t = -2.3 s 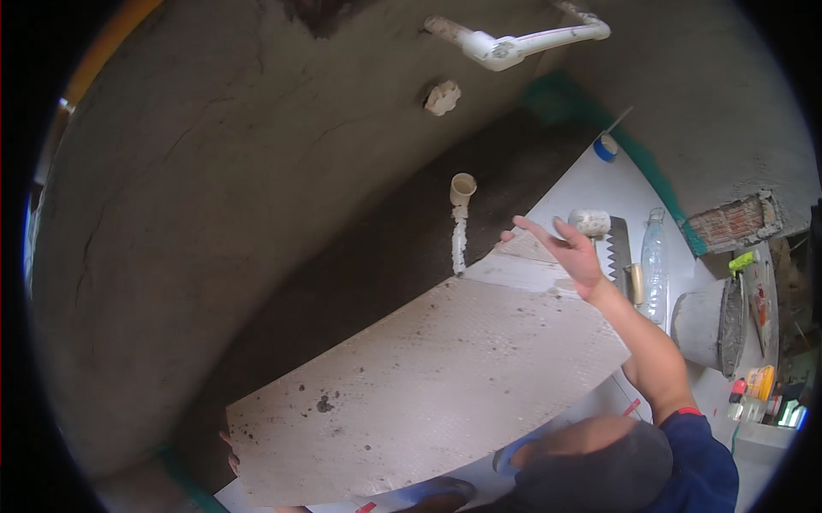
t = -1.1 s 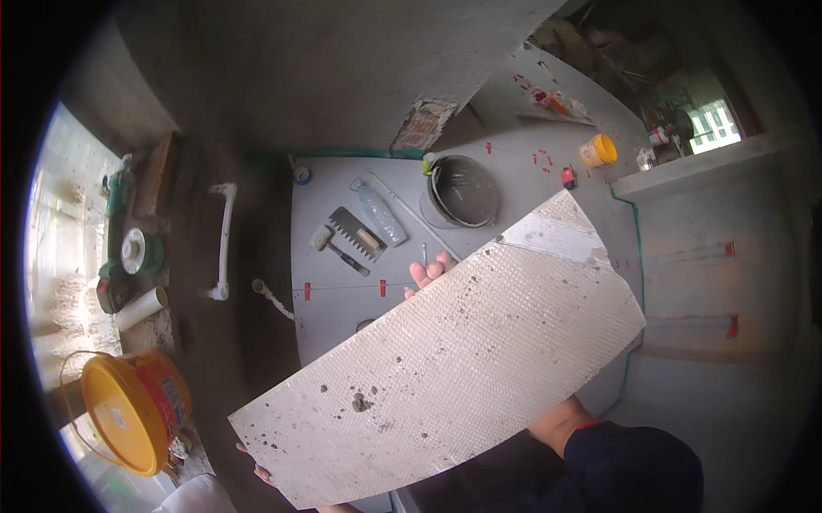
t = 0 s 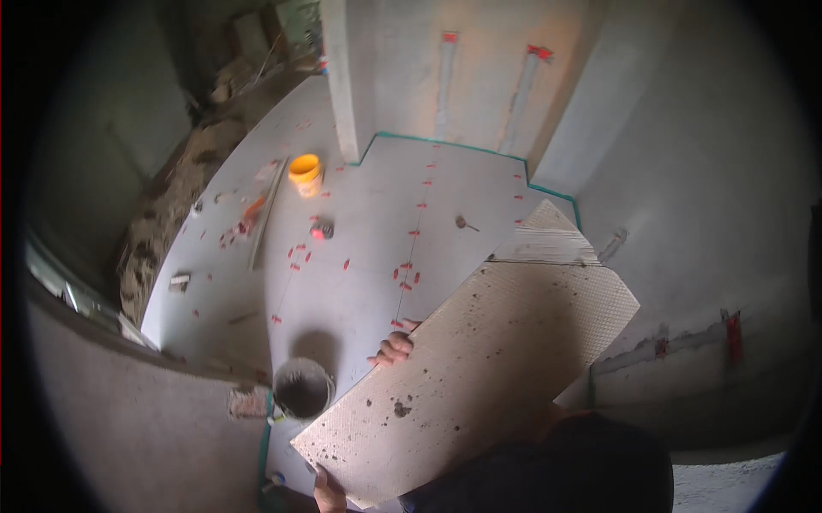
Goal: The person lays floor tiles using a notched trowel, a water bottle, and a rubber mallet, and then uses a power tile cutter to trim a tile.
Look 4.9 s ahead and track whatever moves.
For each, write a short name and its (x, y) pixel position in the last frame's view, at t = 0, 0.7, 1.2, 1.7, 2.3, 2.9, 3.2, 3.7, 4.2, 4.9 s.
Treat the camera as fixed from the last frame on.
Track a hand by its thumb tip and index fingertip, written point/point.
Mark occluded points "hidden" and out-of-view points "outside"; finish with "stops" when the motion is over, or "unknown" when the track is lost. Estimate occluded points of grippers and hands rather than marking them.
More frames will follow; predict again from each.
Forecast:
large rectangular floor tile: (475, 366) (430, 434) (299, 365) (218, 290) (171, 240) (173, 214) (183, 193) (203, 155) (236, 116) (269, 85)
left hand: (319, 473)/(328, 467) (307, 455)/(319, 452) (252, 389)/(262, 396) (172, 354)/(185, 354) (145, 288)/(154, 288) (139, 235)/(145, 240) (157, 218)/(161, 222) (190, 168)/(191, 171) (208, 139)/(211, 142) (256, 98)/(257, 100)
right hand: (411, 323)/(414, 348) (411, 383)/(395, 398) (298, 315)/(278, 314) (218, 254)/(211, 259) (182, 208)/(179, 210) (192, 195)/(189, 194) (195, 172)/(194, 170) (216, 140)/(216, 138) (247, 101)/(246, 101) (288, 66)/(287, 67)

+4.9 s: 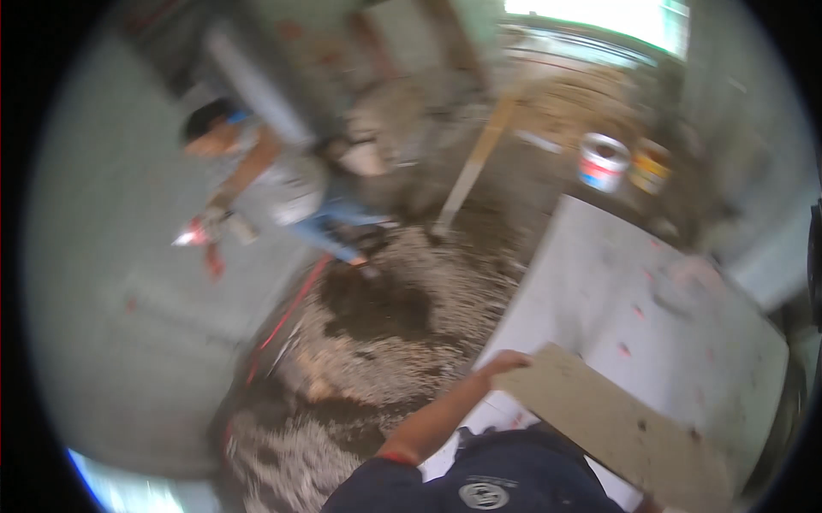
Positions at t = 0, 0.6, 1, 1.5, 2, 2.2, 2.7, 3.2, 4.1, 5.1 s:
large rectangular floor tile: (619, 430) (632, 243) (652, 199) (636, 139) (604, 105) (584, 94) (548, 57) (499, 54) (518, 42) (513, 54)
left hand: (530, 363)/(535, 367) (559, 249)/(565, 252) (575, 183)/(578, 188) (569, 126)/(573, 132) (554, 98)/(556, 102) (533, 91)/(538, 97) (494, 82)/(497, 85) (474, 89)/(475, 94) (478, 50)/(477, 56) (521, 59)/(518, 62)
right hand: (716, 406)/(712, 388) (680, 195)/(667, 189) (717, 204)/(707, 193) (693, 161)/(683, 151) (659, 121)/(652, 115) (636, 101)/(630, 98) (573, 52)/(565, 52) (520, 39)/(513, 41) (534, 32)/(529, 31) (517, 50)/(518, 53)

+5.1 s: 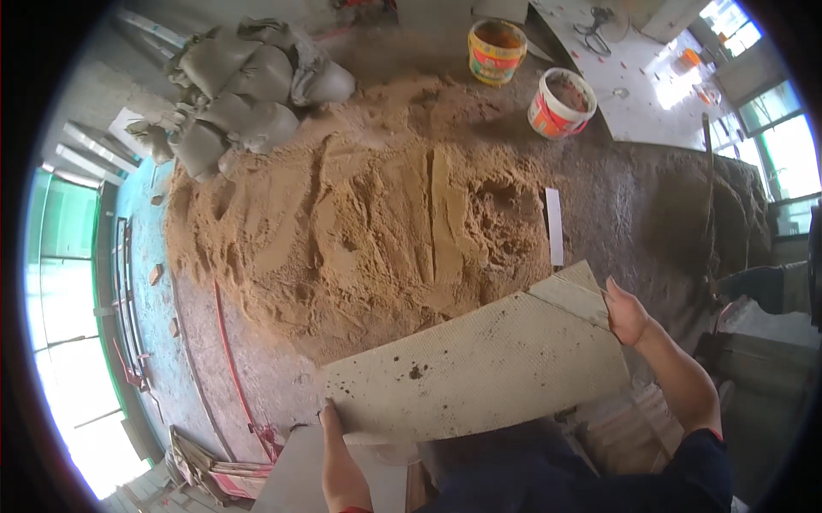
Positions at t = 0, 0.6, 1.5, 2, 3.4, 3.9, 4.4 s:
large rectangular floor tile: (482, 366) (453, 273) (457, 262) (436, 266) (454, 281) (454, 281) (455, 288)
power tile cutter with blue handle: (542, 372) (542, 372) (542, 372) (541, 375) (515, 316) stops
left hand: (329, 396)/(336, 402) (336, 268)/(331, 275) (405, 228)/(390, 216) (404, 210)/(397, 195) (484, 340)/(474, 341) (475, 334)/(467, 332) (469, 320)/(469, 320)
right hand: (606, 276)/(575, 290) (539, 261)/(533, 269) (562, 398)/(557, 405) (554, 397)/(553, 393) (523, 334)/(526, 328) stops

